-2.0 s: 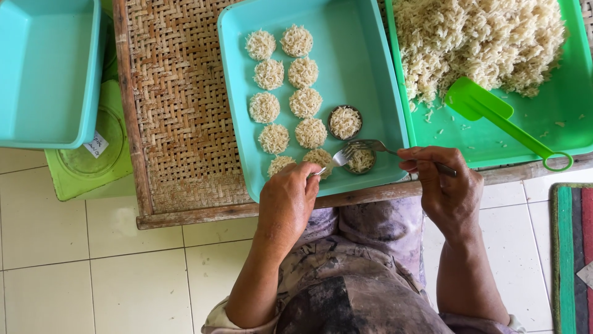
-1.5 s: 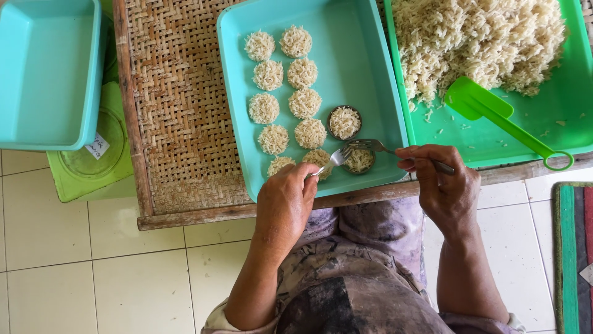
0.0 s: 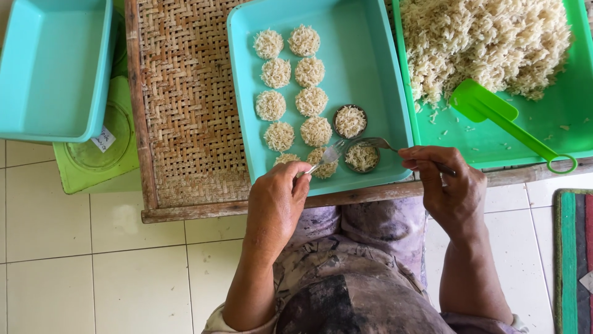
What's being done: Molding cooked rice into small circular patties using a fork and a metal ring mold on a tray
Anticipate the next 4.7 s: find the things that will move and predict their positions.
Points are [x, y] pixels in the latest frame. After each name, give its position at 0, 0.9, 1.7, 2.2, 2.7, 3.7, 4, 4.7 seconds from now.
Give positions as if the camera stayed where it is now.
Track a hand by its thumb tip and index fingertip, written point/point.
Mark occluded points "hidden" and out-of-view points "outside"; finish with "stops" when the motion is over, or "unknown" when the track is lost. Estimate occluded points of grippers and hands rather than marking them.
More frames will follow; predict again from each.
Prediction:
small metal fork: [318, 165] [320, 180] [331, 179] [327, 177] [327, 173] [335, 179] [331, 182] [320, 182]
long metal fork: [400, 152] [398, 165] [404, 167] [400, 162] [410, 167] [416, 169] [416, 165] [407, 170]
left hand: [307, 179]/[306, 168] [313, 190]/[311, 182] [320, 191]/[318, 182] [314, 186]/[318, 178] [319, 184]/[317, 176] [326, 192]/[324, 182] [322, 193]/[320, 183] [313, 191]/[311, 184]
right hand: [418, 158]/[420, 154] [418, 163]/[420, 160] [426, 169]/[427, 165] [415, 159]/[412, 161] [432, 168]/[435, 165] [438, 176]/[441, 170] [441, 168]/[442, 165] [424, 172]/[425, 167]

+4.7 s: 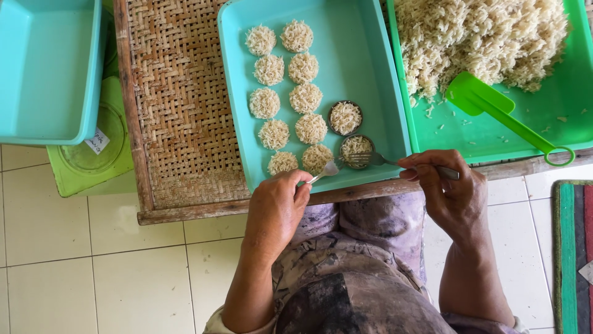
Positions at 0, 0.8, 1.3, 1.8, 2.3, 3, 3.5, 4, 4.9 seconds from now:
small metal fork: [315, 178] [320, 178] [324, 178] [327, 174] [328, 175] [327, 176] [325, 163] [335, 171] [335, 173]
long metal fork: [401, 164] [408, 165] [400, 168] [511, 107] [534, 88] [539, 73] [536, 132] [404, 168] [432, 163]
left hand: [308, 188]/[306, 181] [310, 189]/[308, 183] [317, 188]/[315, 181] [320, 189]/[319, 177] [319, 190]/[320, 177] [318, 191]/[317, 180] [318, 181]/[318, 164] [325, 184]/[326, 174] [331, 187]/[328, 174]
right hand: [419, 166]/[420, 161] [429, 166]/[428, 161] [420, 175]/[418, 169] [529, 104]/[532, 107] [553, 89]/[553, 95] [582, 84]/[574, 84] outside [419, 173]/[414, 176] [453, 171]/[452, 169]

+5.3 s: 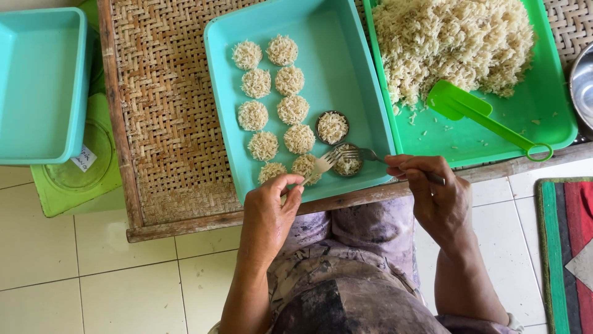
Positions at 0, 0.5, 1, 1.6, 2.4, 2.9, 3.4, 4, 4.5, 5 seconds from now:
small metal fork: [308, 178] [316, 174] [320, 174] [315, 175] stops
long metal fork: [389, 162] [397, 160] [391, 157] [393, 159] [395, 163] [382, 158] [394, 158] [386, 158] [524, 101] [499, 82]
left hand: [299, 191]/[302, 180] [308, 187]/[309, 178] [311, 186]/[313, 177] [306, 187]/[309, 178] [304, 188]/[305, 179] [306, 185]/[308, 177] [305, 186]/[307, 177] [307, 185]/[309, 176] [308, 190]/[306, 177] [307, 191]/[305, 180]
right hand: [408, 163]/[403, 167] [420, 161]/[414, 166] [411, 159]/[404, 163] [412, 159]/[407, 164] [415, 163]/[408, 167] [398, 159]/[393, 163] [411, 157]/[406, 162] [401, 158]/[397, 162] [558, 106]/[561, 104] [529, 80]/[527, 84]

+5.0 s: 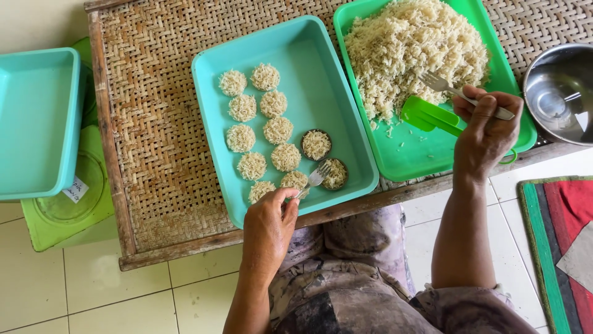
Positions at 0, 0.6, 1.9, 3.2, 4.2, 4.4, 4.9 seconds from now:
small metal fork: [302, 190] [296, 188] [299, 195] [292, 202] stops
long metal fork: [465, 96] [464, 118] [376, 176] [368, 179] [378, 177] [381, 181] [374, 184]
left hand: [296, 204]/[294, 194] [290, 204]/[288, 191] [290, 208]/[294, 199] [284, 212]/[287, 203] stops
right hand: [490, 93]/[489, 97] [514, 124]/[508, 122] [394, 174]/[389, 180] [385, 172]/[379, 179] [395, 175]/[395, 174] [399, 181]/[399, 178] [392, 185]/[391, 184]

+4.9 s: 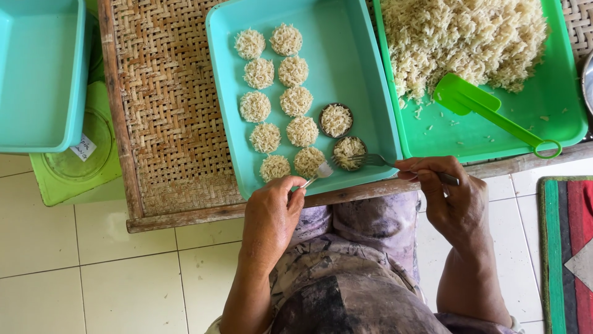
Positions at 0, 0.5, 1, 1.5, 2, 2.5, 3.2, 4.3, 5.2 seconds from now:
small metal fork: [309, 182] [316, 181] [318, 173] [313, 170] [323, 167] [323, 166] [305, 171] [309, 176] [316, 182]
long metal fork: [399, 167] [392, 166] [401, 160] [401, 162] [396, 155] [398, 148] [392, 153] [390, 166] [397, 160]
left hand: [301, 193]/[301, 183] [307, 193]/[306, 183] [309, 186]/[308, 175] [303, 180]/[306, 171] [312, 178]/[315, 170] [312, 178]/[314, 170] [293, 182]/[296, 172] [299, 187]/[304, 178] [308, 194]/[307, 185]
right hand: [420, 169]/[419, 168] [409, 174]/[412, 171] [421, 165]/[421, 163] [417, 164]/[415, 169] [410, 153]/[406, 158] [415, 149]/[411, 153] [408, 154]/[404, 158] [408, 166]/[402, 171] [414, 163]/[416, 163]

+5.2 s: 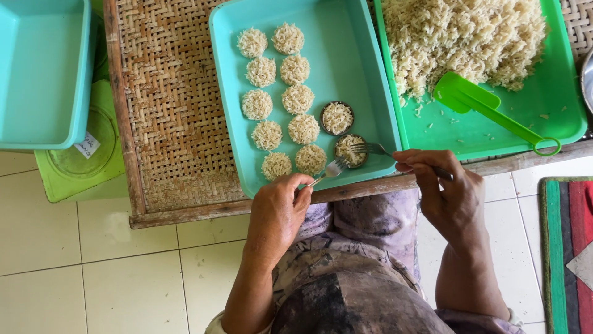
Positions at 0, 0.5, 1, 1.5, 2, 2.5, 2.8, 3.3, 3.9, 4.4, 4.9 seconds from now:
small metal fork: [318, 180] [317, 179] [317, 175] [319, 172] [305, 170] [315, 181] [316, 181] [314, 180] [315, 178] [315, 179] [326, 178]
long metal fork: [398, 159] [399, 161] [398, 158] [405, 152] [402, 167] [384, 164] [382, 158] [389, 164] [385, 161] [388, 161] [406, 161]
left hand: [309, 192]/[308, 183] [308, 188]/[312, 181] [308, 188]/[307, 178] [310, 186]/[309, 176] [296, 186]/[295, 174] [304, 193]/[308, 185] [307, 194]/[309, 186] [304, 190]/[307, 183] [305, 189]/[309, 181] [306, 189]/[310, 182] [316, 191]/[315, 184]
right hand: [415, 162]/[417, 161] [417, 160]/[412, 167] [412, 165]/[413, 164] [425, 158]/[423, 156] [423, 177]/[422, 172] [398, 165]/[393, 168] [394, 159]/[389, 162] [408, 165]/[402, 168] [399, 161]/[393, 166] [405, 162]/[399, 166] [426, 166]/[426, 164]

